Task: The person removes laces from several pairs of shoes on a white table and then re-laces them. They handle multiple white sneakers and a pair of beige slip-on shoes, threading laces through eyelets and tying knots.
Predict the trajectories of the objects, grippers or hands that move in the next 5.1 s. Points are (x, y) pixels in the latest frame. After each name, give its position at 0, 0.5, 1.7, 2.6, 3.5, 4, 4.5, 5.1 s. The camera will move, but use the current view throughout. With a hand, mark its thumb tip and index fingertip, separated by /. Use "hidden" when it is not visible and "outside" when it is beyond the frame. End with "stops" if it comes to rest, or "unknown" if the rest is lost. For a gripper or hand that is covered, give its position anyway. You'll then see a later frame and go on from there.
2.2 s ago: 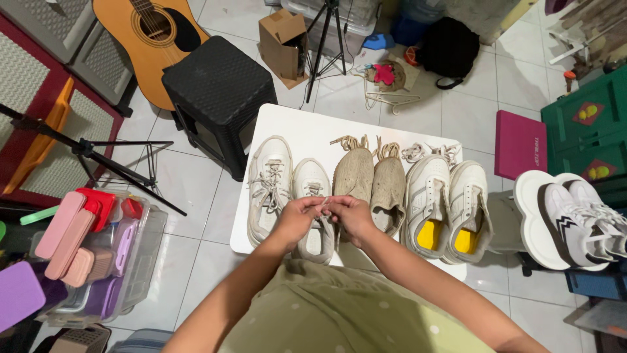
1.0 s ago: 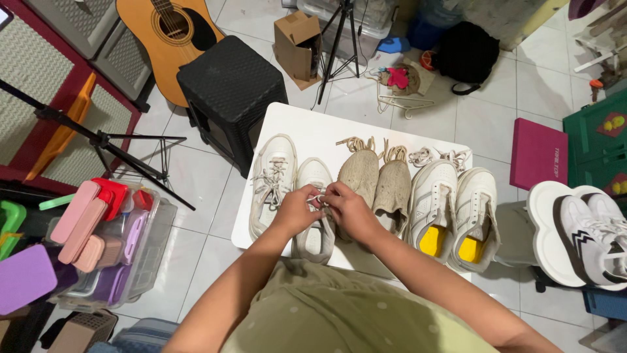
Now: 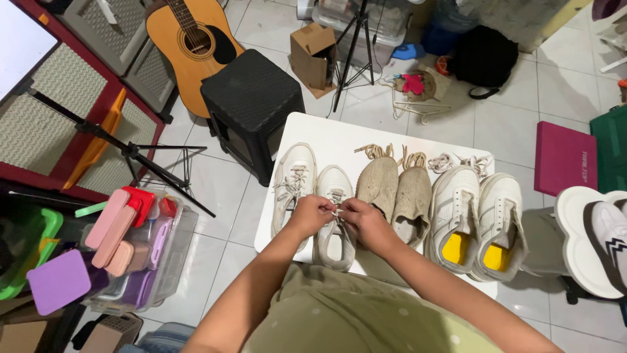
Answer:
beige knit shoe: (376, 188) (376, 188) (376, 188) (376, 188) (376, 188) (376, 188) (387, 187) (389, 186)
beige shoelace: (374, 151) (374, 151) (379, 142) (383, 178) (394, 153) (400, 142) (415, 108) (409, 122)
white laced sneaker: (335, 216) (335, 216) (337, 219) (320, 226) stops
off-white shoelace: (335, 211) (343, 219) (331, 223) stops
left hand: (332, 217)/(334, 210) (317, 225)/(314, 219) (343, 220)/(346, 207) (274, 126)/(273, 128) unknown
right hand: (346, 224)/(339, 216) (372, 218)/(369, 216) (367, 158)/(368, 146) (465, 208)/(456, 207) unknown

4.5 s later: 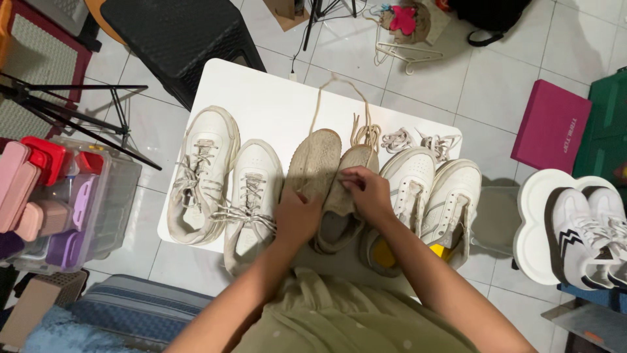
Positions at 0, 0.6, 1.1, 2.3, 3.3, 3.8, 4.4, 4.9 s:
beige knit shoe: (311, 176) (317, 173) (324, 165) (327, 159) (331, 161) (330, 160) (331, 169) (323, 169)
beige shoelace: (333, 80) (325, 100) (336, 98) (343, 95) (342, 97) (339, 98) (334, 100) (321, 106)
left hand: (318, 192)/(303, 194) (327, 190)/(295, 185) (326, 172)/(299, 158) (337, 170)/(310, 157) (338, 165)/(315, 165) (332, 166)/(316, 165) (324, 183)/(316, 170) (318, 184)/(303, 169)
right hand: (346, 181)/(344, 172) (348, 175)/(349, 169) (351, 173)/(353, 165) (352, 170)/(356, 157) (353, 172)/(359, 160) (352, 175)/(358, 166) (380, 131)/(375, 120) (348, 180)/(346, 173)

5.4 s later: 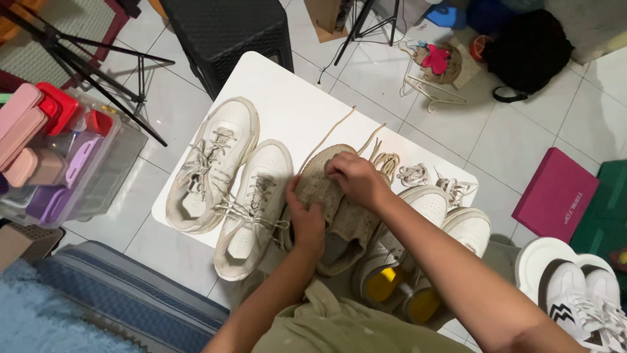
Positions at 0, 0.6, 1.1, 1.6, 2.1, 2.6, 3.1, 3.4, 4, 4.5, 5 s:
beige shoelace: (333, 128) (332, 133) (335, 131) (336, 128) (335, 128) (335, 125) (336, 126) (334, 123) (333, 125) (317, 121) (303, 147)
left hand: (319, 205)/(298, 178) (318, 205)/(299, 178) (324, 208)/(309, 186) (320, 229)/(318, 223) (303, 181)/(312, 179) (305, 179)/(315, 178) (309, 177)/(318, 178) (310, 178)/(318, 179) (301, 185)/(314, 182) (302, 183)/(318, 183) (308, 164)/(304, 155)
right hand: (332, 176)/(331, 172) (331, 177)/(323, 177) (329, 186)/(329, 186) (329, 181)/(328, 183) (328, 184)/(325, 186) (323, 181)/(324, 180) (328, 182)/(326, 180) (328, 179)/(325, 176) (309, 167)/(311, 168) (239, 32)/(228, 21) (310, 131)/(306, 129)

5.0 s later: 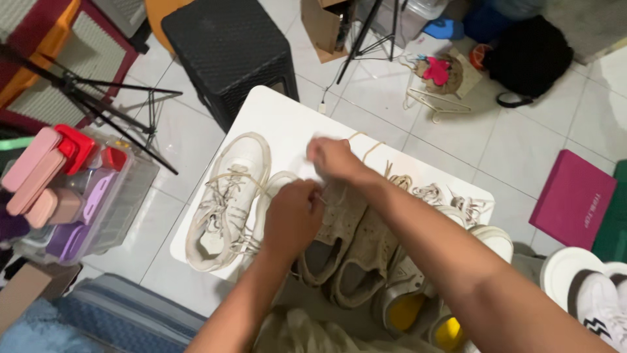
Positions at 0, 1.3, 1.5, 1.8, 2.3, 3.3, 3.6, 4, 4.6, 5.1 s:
beige knit shoe: (331, 227) (359, 223) (363, 223) (367, 227) (359, 221) (343, 228) (342, 228) (346, 226) stops
beige shoelace: (312, 175) (302, 166) (308, 164) (313, 164) (310, 164) (300, 162) (301, 163) (303, 166) (305, 171) (311, 169)
left hand: (318, 194)/(313, 184) (348, 197)/(355, 199) (355, 201)/(357, 202) (360, 200)/(361, 205) (358, 199)/(362, 204) (355, 210)/(354, 210) (349, 207)/(352, 210) (350, 212)/(353, 214) (349, 206)/(350, 214) (355, 212)/(355, 215)
right hand: (317, 156)/(313, 154) (330, 245)/(363, 223) (339, 238)/(366, 222) (345, 236)/(370, 224) (343, 234)/(334, 228) (343, 229)/(336, 224) (339, 229)/(334, 223) (337, 228)/(335, 226) (357, 233)/(347, 219) (353, 233)/(344, 218)

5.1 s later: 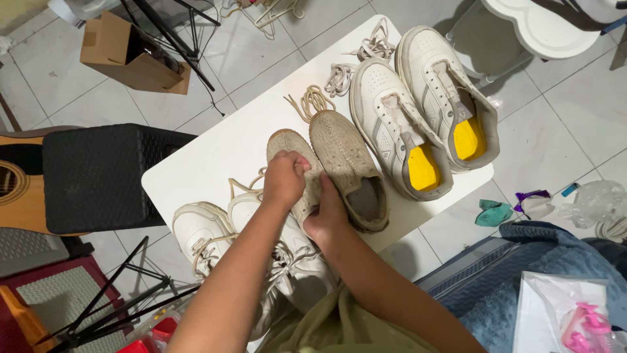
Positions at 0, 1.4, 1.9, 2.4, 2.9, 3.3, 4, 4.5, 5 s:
beige knit shoe: (304, 183) (300, 187) (309, 196) (300, 203) (299, 221) (301, 215) (293, 219) stops
beige shoelace: (237, 186) (229, 188) (231, 190) (227, 197) (230, 208) (228, 204) (296, 186) (295, 191) (320, 167)
left hand: (301, 166)/(304, 167) (299, 170)/(303, 168) (304, 172)/(299, 166) (301, 176)/(293, 167) (301, 181)/(294, 174) (295, 177)/(299, 171) (278, 205)/(265, 188) (258, 216)/(244, 200) (234, 216)/(241, 217)
right hand: (323, 176)/(308, 175) (315, 174)/(303, 175) (332, 172)/(330, 171) (310, 184)/(311, 182) (318, 185)/(306, 179) (315, 185)/(313, 180) (324, 161)/(326, 162) (351, 136)/(350, 140) (521, 23)/(513, 31)

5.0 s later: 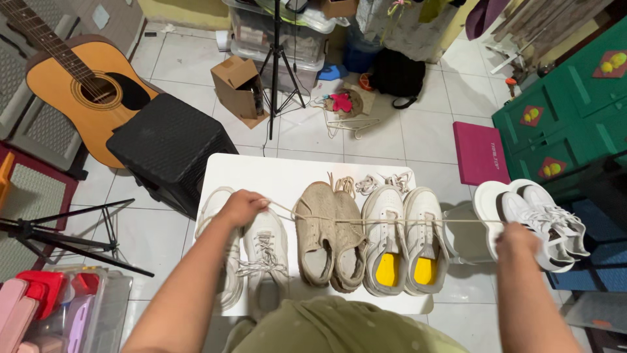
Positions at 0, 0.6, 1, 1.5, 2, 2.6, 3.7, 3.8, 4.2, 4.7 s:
beige knit shoe: (315, 232) (315, 232) (315, 232) (306, 216) (312, 216) (323, 208) (328, 200) (328, 199) (326, 201) (323, 203)
beige shoelace: (343, 221) (292, 206) (374, 182) (325, 190) (326, 199) (299, 193) (294, 190) stops
left hand: (266, 208)/(268, 213) (271, 191)/(267, 198) (264, 167)/(254, 170) (306, 218)/(317, 224) (318, 224)/(312, 228) (319, 220)/(319, 219) (309, 215)/(312, 216) (308, 215)/(311, 215) (309, 216)/(312, 218) (308, 221)/(314, 221)
right hand: (511, 225)/(505, 227) outside/(620, 146) (515, 78)/(523, 70) (358, 188)/(355, 185) (371, 199)/(369, 197) (328, 205)/(324, 200) (324, 206)/(336, 197) (324, 207)/(336, 198) (325, 207)/(335, 197) (328, 202)/(326, 200)

